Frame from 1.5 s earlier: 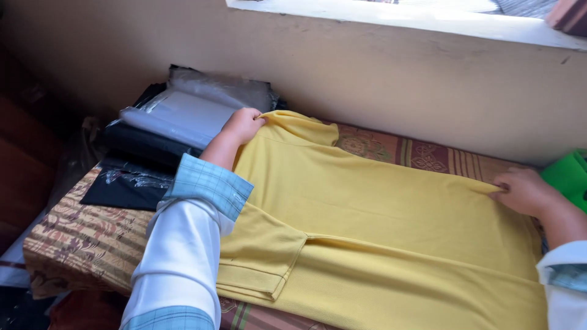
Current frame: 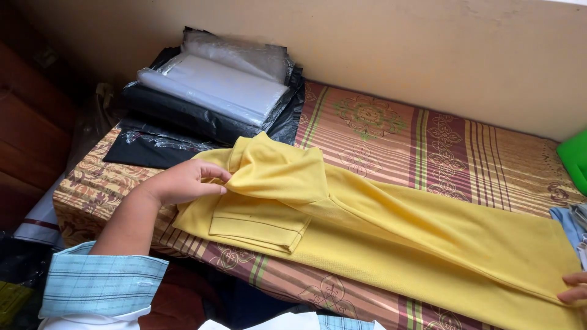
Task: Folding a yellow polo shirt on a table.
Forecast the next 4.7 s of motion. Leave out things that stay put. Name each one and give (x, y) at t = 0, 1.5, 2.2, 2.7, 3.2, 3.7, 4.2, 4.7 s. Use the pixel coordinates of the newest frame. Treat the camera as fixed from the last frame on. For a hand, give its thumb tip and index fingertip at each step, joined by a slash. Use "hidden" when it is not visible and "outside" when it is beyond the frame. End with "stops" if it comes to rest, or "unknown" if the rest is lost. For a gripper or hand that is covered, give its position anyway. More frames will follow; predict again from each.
yellow polo shirt: (376, 229) (322, 221) (329, 221) (317, 203) (320, 205) (324, 197) (345, 221) (353, 213)
left hand: (218, 193)/(229, 184) (221, 142)/(228, 136) (226, 154)/(224, 117) (219, 140)/(221, 126) (218, 135)/(219, 124) (223, 176)/(256, 165) (236, 186)/(250, 189) (243, 189)/(233, 146)
right hand: (561, 307)/(556, 297) (289, 167)/(291, 146) (296, 163)/(303, 156) (282, 270)/(282, 248) (295, 265)/(289, 271) (278, 259)/(268, 259) (296, 186)/(297, 155) (360, 247)/(359, 212)

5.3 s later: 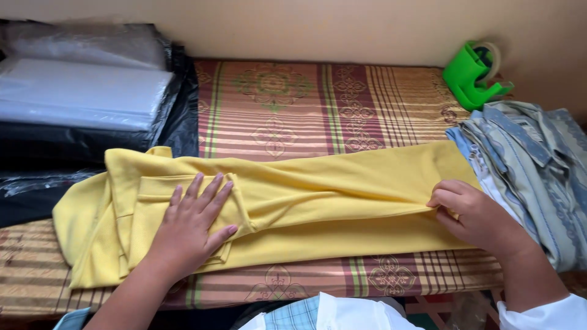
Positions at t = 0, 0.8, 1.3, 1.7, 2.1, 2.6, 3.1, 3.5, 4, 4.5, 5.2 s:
yellow polo shirt: (275, 206) (295, 194) (296, 180) (281, 187) (279, 190) (285, 191) (282, 192) (276, 192) (282, 190) (283, 189) (273, 188)
left hand: (236, 227)/(229, 182) (284, 216)/(285, 173) (335, 239)/(341, 192) (341, 230)/(337, 191) (397, 228)/(401, 189) (403, 219)/(411, 185) (405, 203)/(405, 167) (406, 244)/(417, 207) (408, 244)/(417, 206) (405, 245)/(416, 208) (417, 211)/(418, 187)
right hand: (440, 215)/(433, 208) (465, 143)/(460, 139) (391, 185)/(393, 152) (437, 159)/(466, 135) (438, 162)/(468, 161) (448, 172)/(461, 151) (422, 159)/(424, 130) (388, 155)/(386, 133) (410, 142)/(410, 118) (408, 237)/(423, 182) (428, 196)/(435, 183)

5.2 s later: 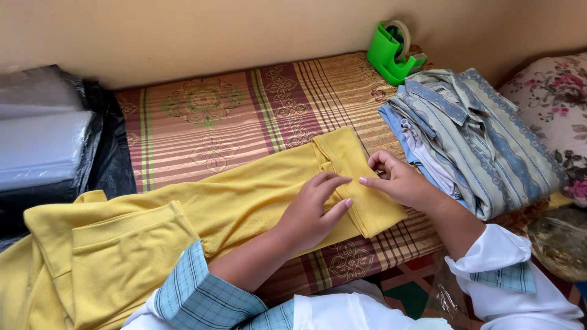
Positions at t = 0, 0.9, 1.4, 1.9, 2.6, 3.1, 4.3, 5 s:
yellow polo shirt: (211, 211) (189, 222) (259, 173) (245, 192) (191, 219) (197, 213) (200, 221) (186, 218)
left hand: (350, 201)/(350, 176) (331, 168)/(338, 169) (383, 115)/(390, 120) (228, 123)/(232, 99) (74, 240)/(94, 210) (84, 241)/(76, 214) (175, 219)/(148, 182) (210, 269)/(189, 218)
right hand: (364, 182)/(369, 167) (348, 124)/(346, 122) (416, 94)/(377, 102) (396, 99)/(350, 107) (381, 106)/(348, 115) (286, 147)/(281, 133) (235, 213)/(234, 160) (248, 266)/(223, 215)

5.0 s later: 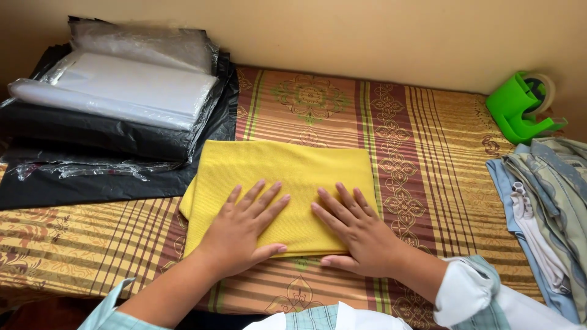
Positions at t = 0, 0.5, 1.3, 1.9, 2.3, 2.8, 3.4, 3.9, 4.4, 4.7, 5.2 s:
yellow polo shirt: (283, 192) (289, 195) (289, 192) (367, 78) (349, 166) (348, 165) (347, 165) (348, 174) (347, 189) stops
left hand: (287, 247)/(285, 194) (216, 214)/(189, 175) (227, 166)/(227, 156) (292, 101)/(286, 82) (260, 166)/(267, 167) (298, 192)/(310, 143) (273, 159)/(240, 186) (279, 153)/(272, 147) (309, 118)/(307, 108) (308, 122)/(306, 122) (323, 139)/(308, 134)
right hand: (321, 258)/(316, 203) (368, 231)/(379, 181) (361, 177)/(360, 160) (441, 116)/(459, 93) (442, 189)/(428, 200) (368, 149)/(371, 128) (389, 133)/(395, 124) (407, 163)/(409, 168) (398, 205)/(400, 209) (382, 132)/(388, 123) (374, 143)/(381, 137)

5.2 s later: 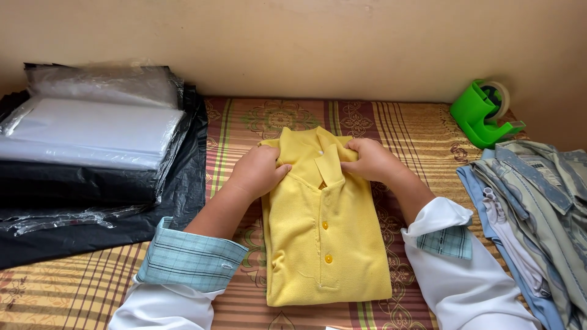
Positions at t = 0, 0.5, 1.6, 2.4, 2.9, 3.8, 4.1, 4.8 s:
left hand: (288, 170)/(273, 166) (274, 154)/(280, 135) (296, 194)/(290, 175) (306, 191)/(324, 177) (271, 152)/(270, 133) (300, 143)/(291, 157) (269, 160)/(259, 153) (259, 135)/(261, 139)
right hand: (340, 168)/(347, 160) (345, 152)/(346, 136) (334, 181)/(329, 155) (358, 170)/(341, 153) (337, 146)/(341, 123) (328, 143)/(343, 154) (349, 150)/(335, 140) (354, 135)/(346, 126)

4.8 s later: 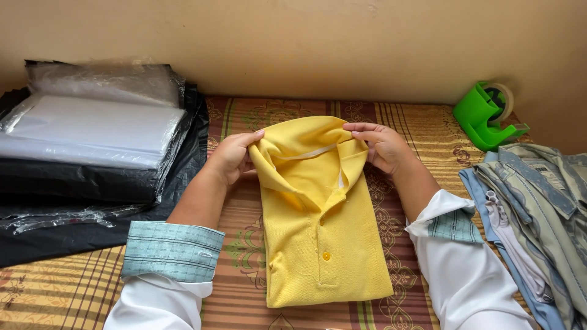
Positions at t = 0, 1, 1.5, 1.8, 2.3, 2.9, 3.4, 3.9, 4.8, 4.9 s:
left hand: (262, 133)/(265, 137) (277, 163)/(269, 120) (295, 192)/(308, 177) (308, 189)/(304, 180) (304, 164)/(302, 156) (316, 169)/(294, 140) (290, 173)/(259, 143) (312, 267)/(294, 213) (296, 237)/(286, 210) (291, 228)/(276, 202)
right hand: (356, 134)/(349, 125) (349, 159)/(336, 124) (352, 190)/(334, 174) (328, 190)/(324, 184) (329, 170)/(333, 160) (319, 156)/(333, 129) (352, 142)/(360, 129) (330, 255)/(340, 202) (341, 218)/(352, 201) (343, 217)/(351, 193)

